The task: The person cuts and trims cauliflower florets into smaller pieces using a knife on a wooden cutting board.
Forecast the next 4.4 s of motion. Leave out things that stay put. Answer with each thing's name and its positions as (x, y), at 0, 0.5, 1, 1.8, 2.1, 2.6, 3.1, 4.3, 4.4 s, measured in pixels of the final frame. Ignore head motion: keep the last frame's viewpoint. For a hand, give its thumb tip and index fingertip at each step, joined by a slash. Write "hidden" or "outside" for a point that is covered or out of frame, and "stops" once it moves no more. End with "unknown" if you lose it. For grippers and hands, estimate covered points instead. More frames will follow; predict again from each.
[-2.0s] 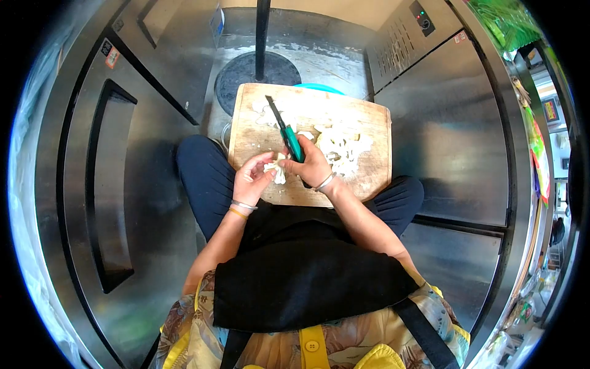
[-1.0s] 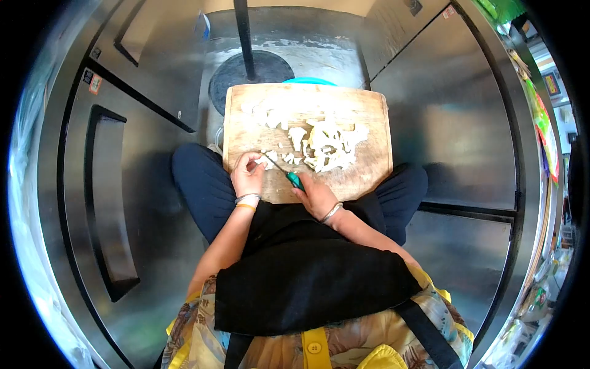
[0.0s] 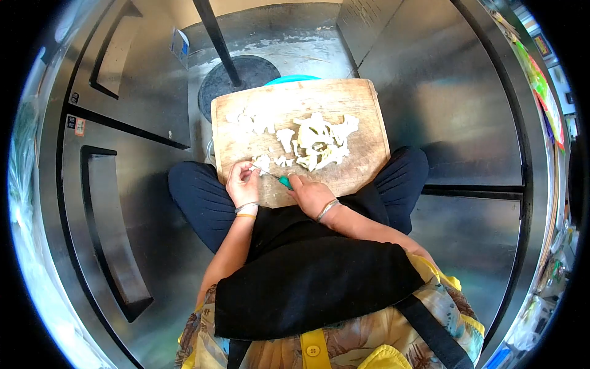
green-handled utility knife: (283, 180) (283, 177) (282, 178) (282, 177) (288, 174) (261, 146) (265, 116) (499, 303) (500, 301)
cauliflower floret: (261, 163) (262, 163) (261, 161) (261, 162) (253, 165) (236, 177) (229, 134) hidden hidden
left hand: (257, 169)/(250, 166) (257, 168)/(250, 166) (256, 167)/(249, 165) (256, 168)/(248, 166) (251, 167)/(243, 166) (228, 169)/(234, 159) (230, 137)/(227, 125) (238, 120)/(238, 119) (239, 116)/(237, 115)
right hand: (289, 192)/(294, 182) (293, 188)/(296, 182) (293, 186)/(295, 181) (291, 185)/(294, 182) (296, 185)/(300, 178) (264, 162)/(267, 147) (252, 124)/(256, 123) unknown

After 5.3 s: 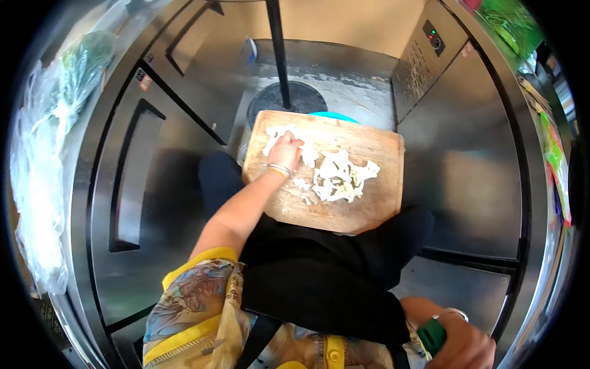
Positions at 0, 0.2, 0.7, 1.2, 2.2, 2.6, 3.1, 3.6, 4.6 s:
green-handled utility knife: (431, 336) (445, 314) (346, 217) (304, 204) (312, 171) (308, 173) (321, 194) (330, 198) (351, 208)
cauliflower floret: (310, 155) (310, 155) (309, 154) (279, 171) (301, 188) (301, 186) (274, 163) (272, 143) hidden
left hand: (305, 154)/(308, 149) (303, 154)/(307, 148) (312, 160)/(312, 153) (273, 171)/(273, 165) (283, 186)/(281, 170) (284, 193)/(283, 174) (272, 170)/(263, 158) (267, 145)/(267, 137) (324, 158)/(333, 154)
right hand: outside (442, 338)/(438, 335) (339, 227)/(339, 216) (304, 213)/(311, 212) (298, 175)/(304, 167) (299, 173)/(303, 166) (311, 194)/(313, 191) (320, 202)/(322, 199) (343, 213)/(345, 206)

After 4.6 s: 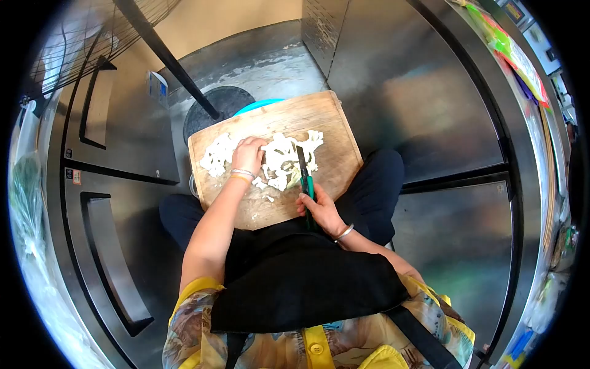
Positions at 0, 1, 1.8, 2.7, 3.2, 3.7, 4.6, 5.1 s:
green-handled utility knife: (307, 185) (268, 197) (263, 200) (262, 202) (253, 202) stops
left hand: (259, 152)/(264, 144) (238, 200)/(229, 183) (239, 199)/(233, 190) (232, 193)/(227, 186) (232, 193)/(226, 190) stops
right hand: (301, 195)/(300, 187) (271, 207)/(275, 201) (268, 210)/(275, 203) (264, 213)/(268, 203) (255, 211)/(265, 205) stops

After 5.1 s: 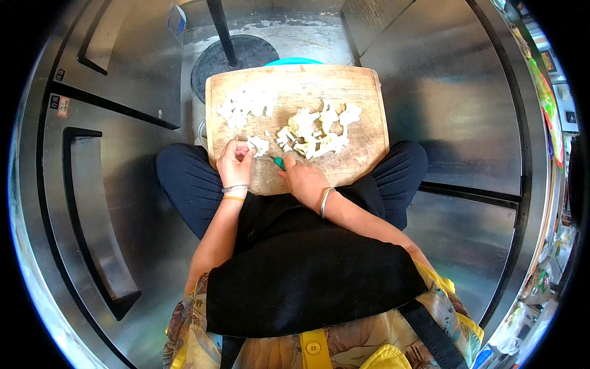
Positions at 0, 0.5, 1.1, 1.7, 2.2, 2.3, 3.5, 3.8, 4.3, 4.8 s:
green-handled utility knife: (277, 161) (299, 168) (304, 175) (308, 157) (310, 180) (308, 181) (318, 157) (314, 143) (306, 150) (296, 145)
cauliflower floret: (258, 146) (253, 146) (254, 124) hidden hidden hidden hidden hidden hidden hidden
small cauliflower floret: hidden hidden hidden (272, 142) (238, 114) (239, 110) hidden hidden hidden hidden
large cauliflower floret: hidden hidden hidden hidden hidden hidden (288, 175) (289, 177) (272, 160) (286, 174)
left hand: (253, 149)/(247, 149) (244, 153)/(242, 143) (262, 129)/(251, 129) (275, 146)/(270, 142) (230, 108)/(228, 104) (235, 110)/(231, 101) (285, 184)/(290, 151) (285, 185)/(288, 158) (266, 167)/(267, 148) (280, 173)/(282, 159)
right hand: (280, 172)/(291, 166) (298, 178)/(306, 175) (304, 185)/(311, 175) (311, 169)/(322, 164) (309, 192)/(316, 183) (308, 193)/(314, 183) (304, 164)/(304, 160) (302, 165)/(305, 151) (299, 170)/(298, 158) (289, 165)/(289, 155)

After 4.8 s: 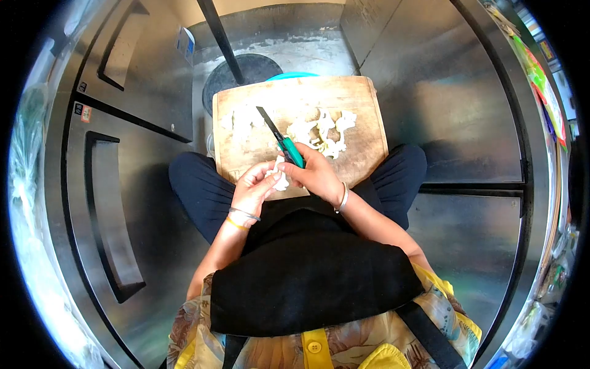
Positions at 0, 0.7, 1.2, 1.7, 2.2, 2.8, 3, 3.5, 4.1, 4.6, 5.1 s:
green-handled utility knife: (287, 148) (298, 152) (297, 152) (277, 177) (294, 156) (307, 151) (306, 148) (294, 152) (293, 153) (290, 152) (285, 150)
large cauliflower floret: (279, 175) (270, 174) (271, 169) (248, 159) (258, 162) (278, 173) (276, 172) (278, 180) (279, 179) (280, 180) (274, 178)
left hand: (275, 174)/(277, 162) (276, 185)/(265, 159) (268, 180)/(261, 164) (249, 169)/(240, 158) (252, 173)/(244, 159) (267, 176)/(263, 158) (268, 176)/(268, 160) (277, 185)/(276, 169) (276, 184)/(272, 177) (277, 185)/(271, 180) (275, 181)/(270, 170)
right hand: (281, 166)/(282, 158) (286, 173)/(286, 161) (287, 166)/(289, 160) (278, 191)/(290, 181) (283, 177)/(286, 166) (292, 167)/(296, 160) (289, 170)/(293, 159) (284, 177)/(285, 162) (282, 176)/(283, 164) (284, 175)/(284, 161) (282, 172)/(285, 160)

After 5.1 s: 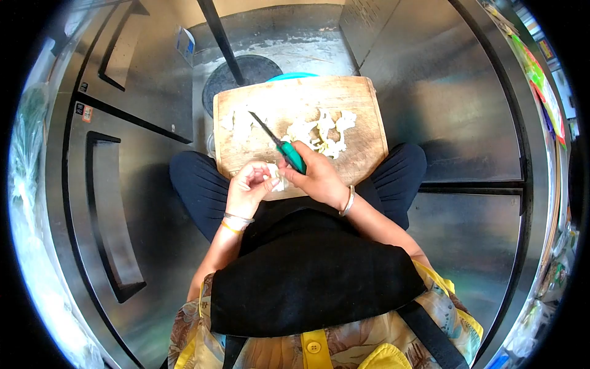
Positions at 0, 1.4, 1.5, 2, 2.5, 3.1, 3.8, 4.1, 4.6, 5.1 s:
green-handled utility knife: (286, 149) (280, 174) (280, 173) (279, 172) (278, 171) (280, 171) (272, 156) (272, 154) (282, 159) (288, 165)
large cauliflower floret: (275, 177) (258, 155) (258, 154) (258, 153) (258, 153) (258, 154) (245, 168) (244, 173) (258, 170) (251, 160)
left hand: (275, 180)/(270, 170) (257, 160)/(250, 155) (257, 160)/(251, 155) (258, 159)/(250, 155) (257, 161)/(250, 155) (257, 159)/(251, 153) (236, 158)/(244, 150) (232, 161)/(243, 152) (265, 172)/(263, 159) (248, 152)/(245, 148)
right hand: (283, 171)/(286, 159) (282, 183)/(290, 176) (281, 183)/(290, 176) (280, 183)/(290, 176) (280, 180)/(290, 177) (281, 180)/(292, 177) (283, 167)/(285, 156) (282, 163)/(285, 156) (276, 172)/(276, 171) (285, 178)/(296, 174)

